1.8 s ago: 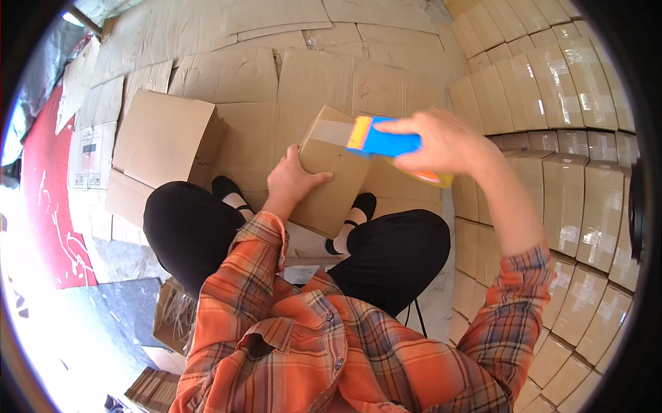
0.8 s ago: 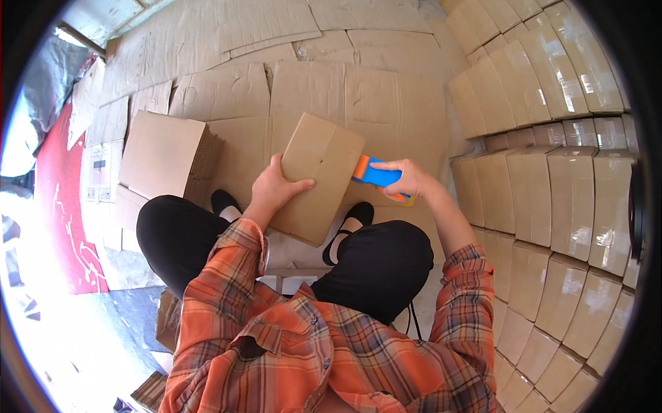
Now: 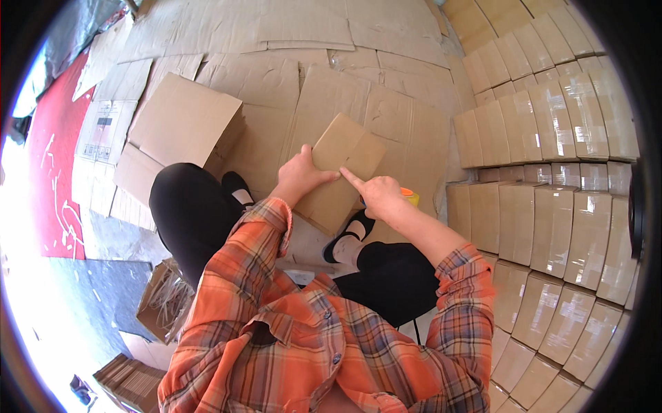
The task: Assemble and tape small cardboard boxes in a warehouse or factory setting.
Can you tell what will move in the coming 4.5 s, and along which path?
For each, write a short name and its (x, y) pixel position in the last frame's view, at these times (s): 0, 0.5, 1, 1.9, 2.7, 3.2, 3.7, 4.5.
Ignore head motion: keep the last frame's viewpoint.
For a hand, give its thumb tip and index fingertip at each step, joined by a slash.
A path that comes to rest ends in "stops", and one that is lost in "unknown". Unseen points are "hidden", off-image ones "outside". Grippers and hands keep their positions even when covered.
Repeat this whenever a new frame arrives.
small brown cardboard box: (339, 171) (334, 177) (316, 187) (324, 199) (326, 192) (342, 176) stops
blue and orange tape dispenser: (398, 197) (364, 205) (344, 155) (304, 165) (324, 178) (405, 245) (385, 236) (362, 218)
left hand: (337, 177)/(309, 158) (318, 207)/(294, 186) (322, 209)/(295, 195) (333, 217)/(308, 198) (328, 208)/(298, 188) (318, 203)/(287, 181) stops
right hand: (373, 206)/(345, 169) (371, 212)/(347, 171) (332, 156)/(330, 133) (281, 175)/(291, 173) (308, 185)/(315, 167) (416, 272)/(411, 237) (393, 257)/(386, 227) (359, 232)/(356, 213)

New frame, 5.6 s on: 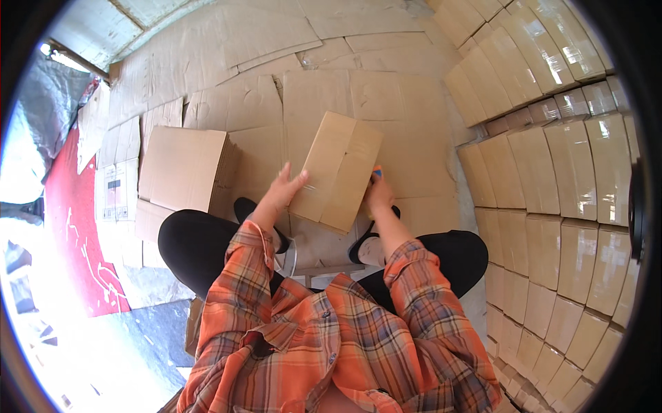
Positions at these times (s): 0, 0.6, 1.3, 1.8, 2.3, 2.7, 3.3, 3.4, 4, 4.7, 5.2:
small brown cardboard box: (337, 171) (325, 176) (330, 181) (327, 188) (321, 185) stops
blue and orange tape dispenser: (376, 174) (374, 173) (371, 170) (343, 137) (380, 168) (366, 199) (353, 202) (345, 201) (353, 194) (340, 190) (334, 191)
left hand: (303, 172)/(289, 164) (307, 143)/(305, 148) (329, 208)/(314, 192) (338, 215)/(339, 220) (295, 181)/(315, 182) (301, 181)/(329, 187) (313, 180)/(318, 187) (307, 179)/(312, 183) (244, 168)/(245, 170) (238, 166)/(239, 170) (244, 170)/(243, 173)
right hand: (366, 179)/(368, 174) (360, 177)/(363, 176) (364, 159)/(361, 159) (340, 148)/(332, 144) (402, 169)/(394, 136) (390, 201)/(378, 166) (368, 202)/(368, 199) (358, 204)/(362, 198) (360, 192)/(369, 186) (341, 186)/(364, 186) (330, 187)/(355, 187)

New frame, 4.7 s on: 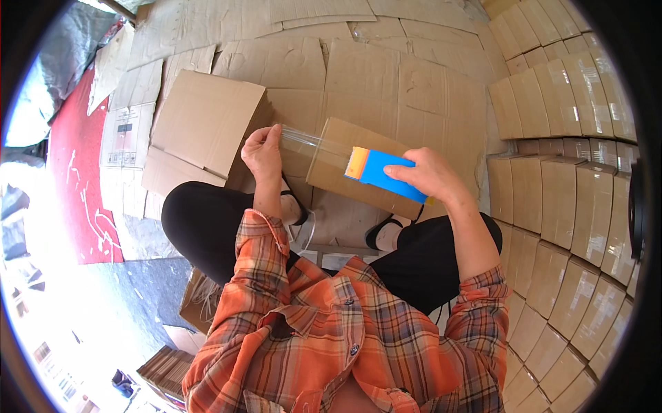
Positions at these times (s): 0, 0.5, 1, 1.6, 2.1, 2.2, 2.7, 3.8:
small brown cardboard box: (364, 167) (364, 167) (364, 167) (356, 166) (370, 172) (371, 173) (388, 182) (400, 181)
blue and orange tape dispenser: (387, 174) (375, 172) (370, 171) (368, 172) (377, 172) (378, 174) (448, 205) (457, 205)
left hand: (277, 125)/(277, 129) (280, 130)/(278, 134) (321, 148)/(319, 150) (306, 146)/(322, 143) (348, 185)/(333, 143) (350, 195)/(339, 147) (339, 192)/(331, 146) (400, 213)/(399, 162)
right hand: (391, 171)/(411, 176) (378, 169)/(399, 174) (380, 168)/(402, 173) (377, 166)/(400, 173) (372, 162)/(396, 168) (370, 161)/(394, 166) (445, 196)/(457, 203) (444, 197)/(454, 199)

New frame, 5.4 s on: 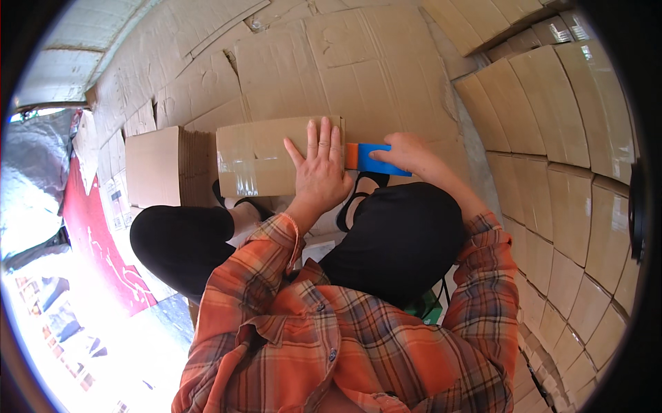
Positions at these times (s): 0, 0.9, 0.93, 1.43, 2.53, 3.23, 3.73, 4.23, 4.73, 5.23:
small brown cardboard box: (279, 157) (276, 157) (281, 155) (281, 157) (282, 142) (289, 128) (292, 131) (283, 112) outside hidden
blue and orange tape dispenser: (378, 159) (398, 133) (402, 134) stops
left hand: (346, 172)/(333, 128) (351, 168)/(331, 129) (352, 167)/(333, 127) (346, 160)/(335, 123) (227, 146)/(244, 148) (264, 164)/(237, 146) (228, 150)/(226, 146) (224, 136)/(218, 121) (175, 135)/(157, 95) (333, 98)/outside
right hand: (375, 157)/(391, 153) (380, 136)/(392, 130) (379, 131)/(390, 125) (351, 121)/(351, 121) (335, 106)/(339, 98) (316, 98)/(332, 99) (317, 112)/(337, 110) (326, 105)/(348, 82) (462, 205)/(591, 114) unknown

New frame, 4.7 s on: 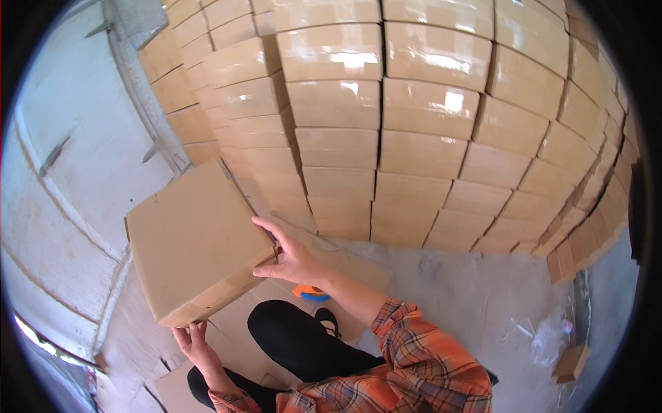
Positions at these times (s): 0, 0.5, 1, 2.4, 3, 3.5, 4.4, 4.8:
small brown cardboard box: (199, 243) (264, 156) (342, 124) outside outside outside outside outside
left hand: (190, 325)/(176, 314) (216, 278)/(201, 262) (256, 248)/(243, 229) outside outside (293, 160)/(294, 132) (196, 296)/(193, 286) (195, 303)/(191, 293)
right hand: (258, 275)/(257, 219) (338, 263)/(402, 196) (393, 242)/(439, 174) unknown

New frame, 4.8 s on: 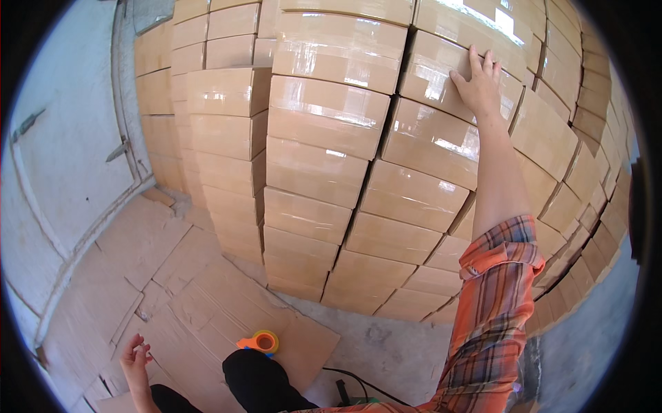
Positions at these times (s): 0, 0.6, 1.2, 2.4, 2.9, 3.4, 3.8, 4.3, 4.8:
left hand: (141, 348)/(137, 336) (139, 359)/(137, 349) (144, 359)/(142, 352) (141, 361)/(139, 353) (137, 369)/(137, 365) outside outside outside outside
right hand: (454, 71)/(472, 46) (286, 95)/(275, 68) (278, 92)/(270, 66) (376, 37)/(401, 11) (475, 73)/(499, 60) (298, 160)/(291, 145) (219, 317)/(208, 309) (228, 336)/(220, 331) (227, 335)/(223, 331)

